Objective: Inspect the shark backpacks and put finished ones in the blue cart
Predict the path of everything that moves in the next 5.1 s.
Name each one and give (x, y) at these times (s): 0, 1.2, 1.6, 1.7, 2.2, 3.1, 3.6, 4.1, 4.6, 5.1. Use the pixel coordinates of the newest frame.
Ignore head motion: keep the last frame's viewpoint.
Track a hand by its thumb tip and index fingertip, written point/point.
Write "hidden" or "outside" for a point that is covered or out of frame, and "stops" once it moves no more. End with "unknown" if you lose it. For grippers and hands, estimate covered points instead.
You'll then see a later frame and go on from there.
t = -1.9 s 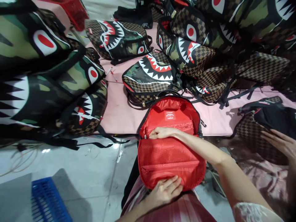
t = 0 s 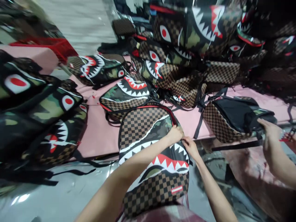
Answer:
camo and checkered shark backpack: (154, 159) (109, 147) (139, 132) (140, 133) (161, 161) (162, 154) (143, 170) (132, 186) (133, 193) (133, 193)
small black thread snips: hidden hidden hidden hidden hidden hidden hidden (180, 160) (171, 198) (155, 193)
left hand: (181, 136)/(181, 137) (64, 109)/(68, 112) (126, 153)/(127, 153) (128, 155)/(127, 156) (132, 159)/(135, 158) (130, 118)/(131, 120) (117, 173)/(109, 173) (148, 185)/(143, 178) (138, 190)/(139, 194) (139, 184)/(138, 196)

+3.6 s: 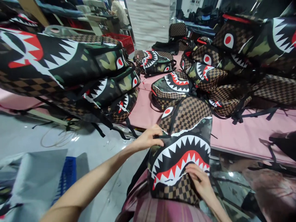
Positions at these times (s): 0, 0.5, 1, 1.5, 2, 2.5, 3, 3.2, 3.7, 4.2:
camo and checkered shark backpack: (181, 151) (185, 157) (189, 161) (190, 160) (195, 161) (189, 156) (191, 158) (191, 158) (192, 158) (197, 152)
small black thread snips: hidden (217, 158) (217, 181) (203, 170) (229, 163) (222, 160) (217, 162) (210, 163) (210, 164) (228, 153)
left hand: (166, 144)/(161, 141) (197, 162)/(193, 155) (195, 160)/(191, 164) (196, 156)/(192, 165) (201, 165)/(198, 171) (206, 159)/(202, 159) (200, 155)/(197, 162) (200, 157)/(197, 165) (204, 159)/(202, 166) (209, 194)/(202, 202)
right hand: (193, 175)/(184, 171) (212, 160)/(214, 150) (211, 179)/(211, 166) (205, 174)/(203, 170) (214, 165)/(215, 156) (214, 156)/(214, 162) (220, 168)/(219, 162) (217, 168)/(214, 164) (215, 169)/(213, 164) (227, 159)/(225, 154)

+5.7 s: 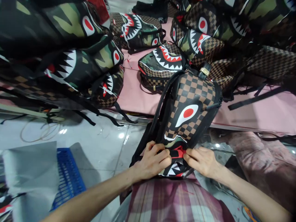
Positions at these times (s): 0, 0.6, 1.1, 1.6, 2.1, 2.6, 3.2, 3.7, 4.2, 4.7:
camo and checkered shark backpack: (185, 123) (181, 124) (150, 130) (187, 127) (170, 129) (171, 128) (180, 125) (181, 122) (184, 120) (189, 121)
left hand: (167, 154)/(169, 159) (158, 158)/(163, 161) (122, 130)/(124, 130) unknown
right hand: (191, 157)/(186, 159) (192, 159)/(181, 165) (184, 109)/(178, 107) (212, 119)/(208, 104) (187, 140)/(177, 139) (171, 149)/(171, 144) (186, 155)/(186, 152) (189, 158)/(187, 162) (195, 159)/(188, 157) (195, 159)/(190, 151)

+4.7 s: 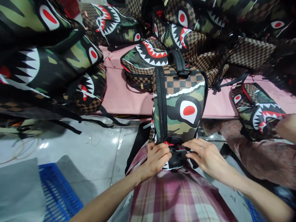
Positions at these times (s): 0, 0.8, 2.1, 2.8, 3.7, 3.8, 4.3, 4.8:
camo and checkered shark backpack: (179, 116) (177, 116) (172, 119) (169, 118) (171, 121) (170, 120) (161, 122) (162, 123)
left hand: (166, 152)/(171, 155) (165, 152)/(170, 155) (167, 146)/(163, 150) (162, 138)/(162, 141) (161, 147)/(164, 147) (159, 149)/(163, 148) (157, 148)/(159, 153) (158, 151)/(159, 153)
right hand: (188, 153)/(182, 145) (183, 148)/(183, 147) (184, 152)/(184, 151) (185, 153)/(183, 151) (185, 155)/(184, 153) (185, 155)/(184, 153) (179, 154)/(178, 151) (179, 153)/(178, 150)

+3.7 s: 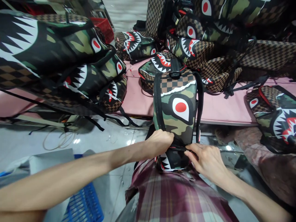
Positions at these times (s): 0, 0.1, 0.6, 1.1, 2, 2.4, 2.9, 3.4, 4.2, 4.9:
camo and checkered shark backpack: (176, 118) (175, 117) (166, 119) stops
left hand: (166, 142)/(168, 143) (163, 144)/(167, 144) (162, 142)/(163, 147) (162, 145)/(163, 147) (162, 137)/(164, 141) (161, 137)/(163, 142) (163, 144)/(164, 147) (165, 142)/(165, 145) (162, 135)/(165, 141) (161, 135)/(163, 142)
right hand: (187, 151)/(187, 150) (187, 151)/(187, 150) (181, 149)/(181, 147) (181, 148)/(181, 146) (176, 145)/(179, 146) (177, 146)/(180, 147) (180, 149)/(179, 147) (181, 148)/(180, 146) (178, 145)/(179, 144) (174, 143)/(176, 144)

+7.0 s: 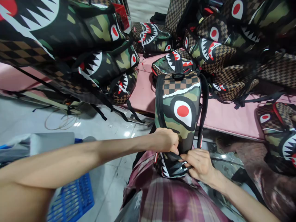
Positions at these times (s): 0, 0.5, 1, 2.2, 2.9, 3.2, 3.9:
camo and checkered shark backpack: (179, 122) (181, 121) (176, 123) (174, 118) (177, 119) (176, 118) (174, 121)
small black thread snips: (185, 165) (185, 166) (181, 164) (184, 166) (185, 163) (187, 154) hidden
left hand: (177, 153)/(173, 152) (171, 135)/(161, 147) (176, 153)/(172, 154) (172, 148)/(170, 150) (166, 146)/(168, 148) (170, 142)/(168, 146) (169, 142)/(167, 146)
right hand: (186, 161)/(181, 161) (189, 161)/(183, 160) (185, 160)/(181, 160) (185, 159)/(181, 161) (187, 158)/(180, 157) (185, 157)/(184, 145) (181, 150)/(182, 151)

